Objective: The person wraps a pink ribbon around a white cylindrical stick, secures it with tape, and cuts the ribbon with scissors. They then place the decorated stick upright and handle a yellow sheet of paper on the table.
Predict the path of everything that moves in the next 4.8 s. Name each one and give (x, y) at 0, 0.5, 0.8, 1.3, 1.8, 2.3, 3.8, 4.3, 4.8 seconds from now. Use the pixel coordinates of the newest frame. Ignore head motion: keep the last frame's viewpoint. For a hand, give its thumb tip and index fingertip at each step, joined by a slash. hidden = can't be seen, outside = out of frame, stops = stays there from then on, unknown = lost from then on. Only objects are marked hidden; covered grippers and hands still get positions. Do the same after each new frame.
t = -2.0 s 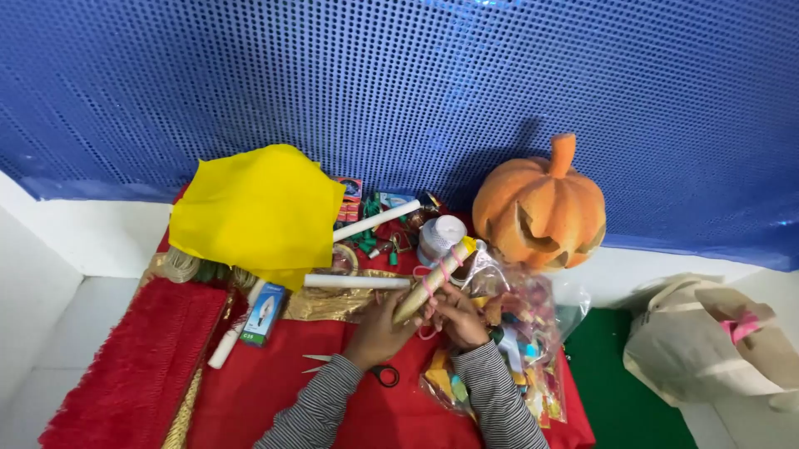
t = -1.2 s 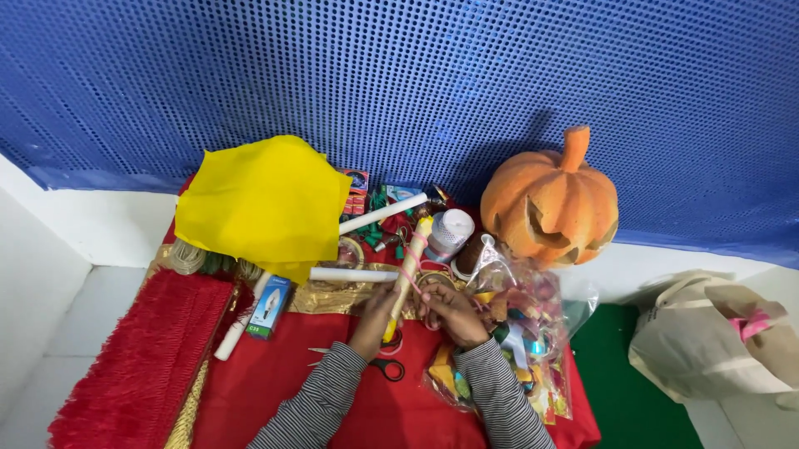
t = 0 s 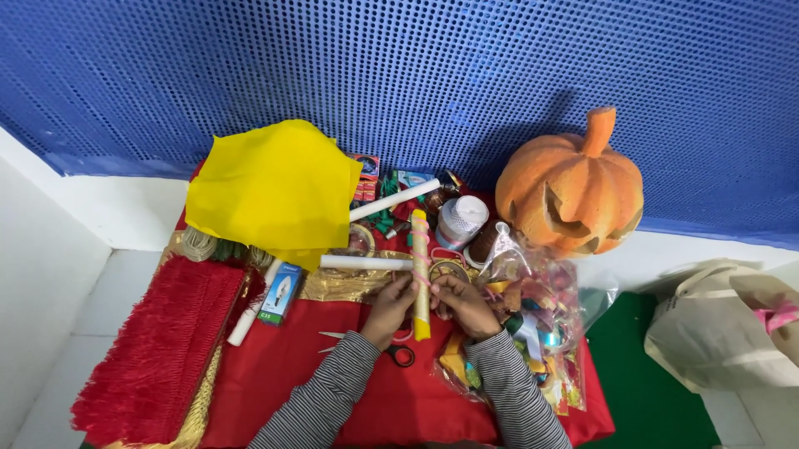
gold stick wrapped with pink ribbon: (421, 274) (416, 279) (409, 284) (407, 283) (402, 278) (403, 272) (380, 270) (394, 274) (394, 269)
left hand: (418, 280)/(420, 272) (420, 289)/(413, 274) (420, 283)/(408, 276) (412, 285)/(406, 275) (404, 281)/(398, 265) (403, 272)/(396, 260) (389, 279)/(379, 259) (396, 275)/(388, 260) (404, 272)/(392, 261)
right hand: (432, 284)/(429, 287) (431, 288)/(430, 288) (423, 295)/(424, 293) (421, 300)/(423, 296) (424, 298)/(422, 292) (431, 295)/(424, 290) (428, 287)/(426, 282) (444, 277)/(438, 278) (440, 286)/(436, 283)

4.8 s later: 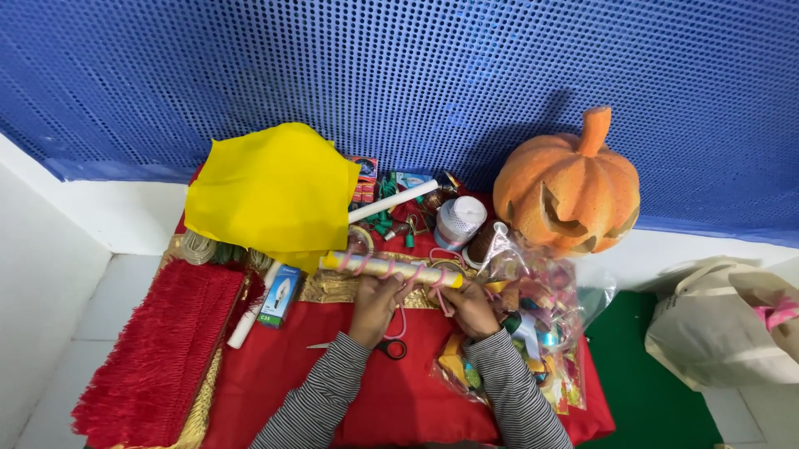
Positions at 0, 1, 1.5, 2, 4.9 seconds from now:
gold stick wrapped with pink ribbon: (392, 269) (375, 264) (381, 267) (382, 267) (298, 248)
left hand: (402, 272)/(390, 261) (388, 273)/(375, 255) (395, 278)/(383, 258) (395, 281)/(384, 259) (371, 261)/(370, 266)

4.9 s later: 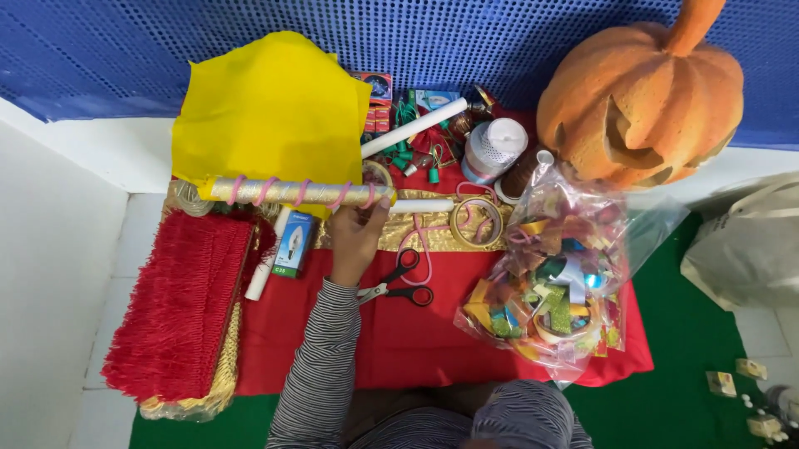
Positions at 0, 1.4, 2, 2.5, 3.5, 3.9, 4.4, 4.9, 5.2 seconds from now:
gold stick wrapped with pink ribbon: (300, 192) (324, 191) (322, 191) (296, 202) (234, 217) (235, 214) (231, 211) (213, 221) (198, 243)
black-handled scissors: (388, 287) (388, 287) (388, 287) (388, 287) (381, 280) (376, 280) (376, 275) (396, 281) (413, 246)
roll of yellowish masking tape: (476, 222) (470, 220) (460, 228) (399, 229) (361, 219) (360, 220) (357, 223) (338, 220) (318, 212)
left hand: (384, 203)/(383, 208) (405, 209)/(402, 219) (404, 206)/(398, 210) (382, 202)/(375, 200) (313, 190)/(312, 187) (311, 190)/(307, 182) (305, 190)/(305, 187) (274, 187)/(281, 190) (254, 204)/(263, 203)

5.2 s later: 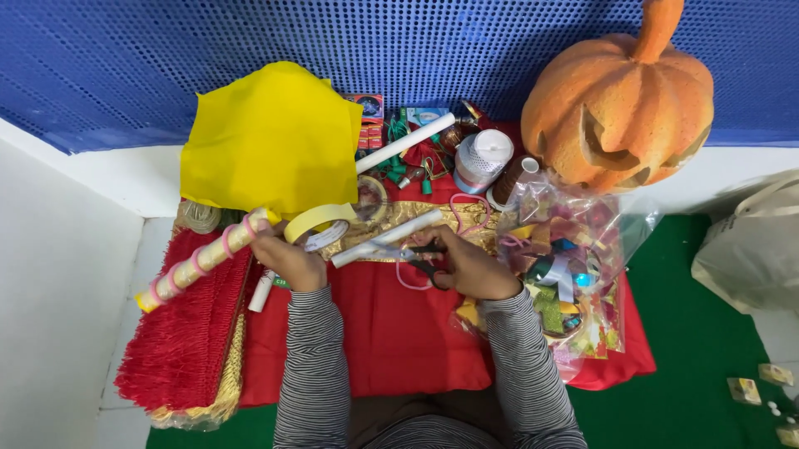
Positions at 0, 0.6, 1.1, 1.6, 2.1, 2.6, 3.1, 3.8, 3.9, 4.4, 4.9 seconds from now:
gold stick wrapped with pink ribbon: (207, 258) (264, 235) (265, 228) (274, 213) (263, 220) (220, 245) (236, 254) (240, 263) stops
black-handled scissors: (409, 254) (451, 215) (451, 211) (463, 207) (452, 208) (422, 260) (409, 254) stops
roll of yellowish masking tape: (320, 226) (383, 242) (390, 243) (398, 243) (392, 242) (349, 223) (365, 228) stops
left hand: (258, 220)/(267, 219) (346, 220)/(338, 210) (362, 225)/(356, 220) (368, 230)/(362, 221) (361, 222)/(351, 208) (306, 210)/(295, 205) (332, 222)/(321, 216) (336, 222)/(321, 212) (336, 222)/(322, 212) (331, 221)/(319, 211) (336, 228)/(323, 218)
right hand: (433, 278)/(425, 243) (408, 238)/(427, 221) (416, 238)/(432, 220) (423, 235)/(438, 217) (418, 238)/(430, 221) (413, 293)/(412, 267) (412, 288)/(413, 275) (411, 280)/(401, 277) (412, 278)/(402, 277) (417, 277)/(403, 279) (427, 278)/(404, 280)

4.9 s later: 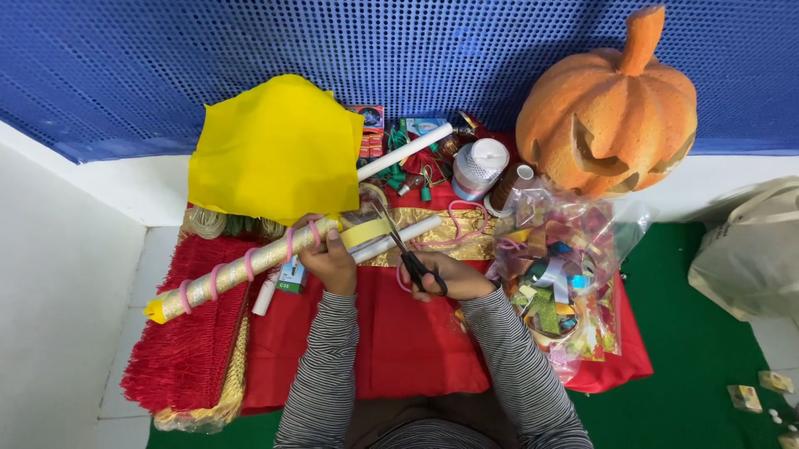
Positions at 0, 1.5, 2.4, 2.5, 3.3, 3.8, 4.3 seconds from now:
gold stick wrapped with pink ribbon: (243, 267) (217, 247) (261, 217) (262, 217) (299, 201) stops
black-handled scissors: (404, 252) (413, 246) (419, 251) (418, 252) (457, 236) stops
roll of yellowish masking tape: (367, 234) (345, 233) (372, 242) (372, 242) (389, 254) stops
left hand: (337, 233)/(324, 224) (315, 218)/(303, 211) (350, 220)/(346, 213) (349, 222)/(346, 217) (373, 230)/(370, 226) stops
right hand: (425, 280)/(402, 283) (430, 275)/(432, 254) (416, 258)/(410, 245) (412, 261)/(406, 249) (414, 254)/(412, 247) (413, 256)/(411, 252) (411, 250)/(408, 245)

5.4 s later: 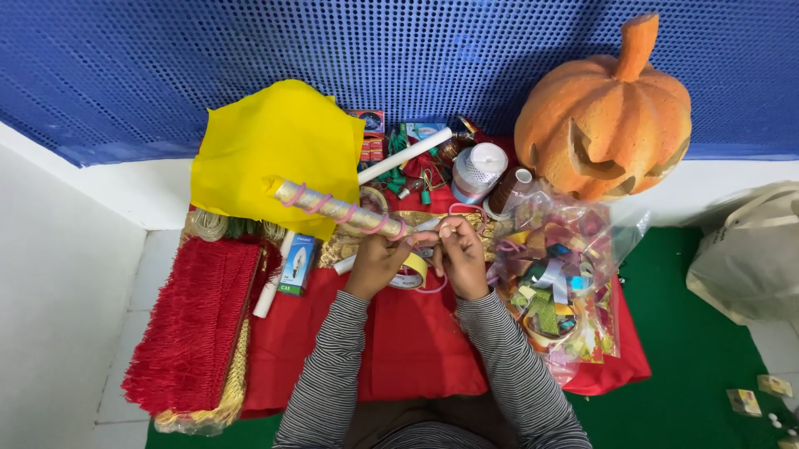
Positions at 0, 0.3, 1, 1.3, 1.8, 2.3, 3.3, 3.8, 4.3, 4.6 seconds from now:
gold stick wrapped with pink ribbon: (343, 212) (346, 212) (352, 212) (350, 207) (352, 207) (349, 213) (361, 195) (366, 198) (353, 208) (353, 209)
right hand: (445, 228)/(441, 227) (449, 227)/(446, 227) (449, 225)/(443, 225) (448, 225)/(442, 222) (431, 230)/(430, 226) (421, 235)/(421, 232) (430, 235)/(427, 229) (426, 235)/(420, 230) (429, 232)/(430, 226) (425, 235)/(428, 231)

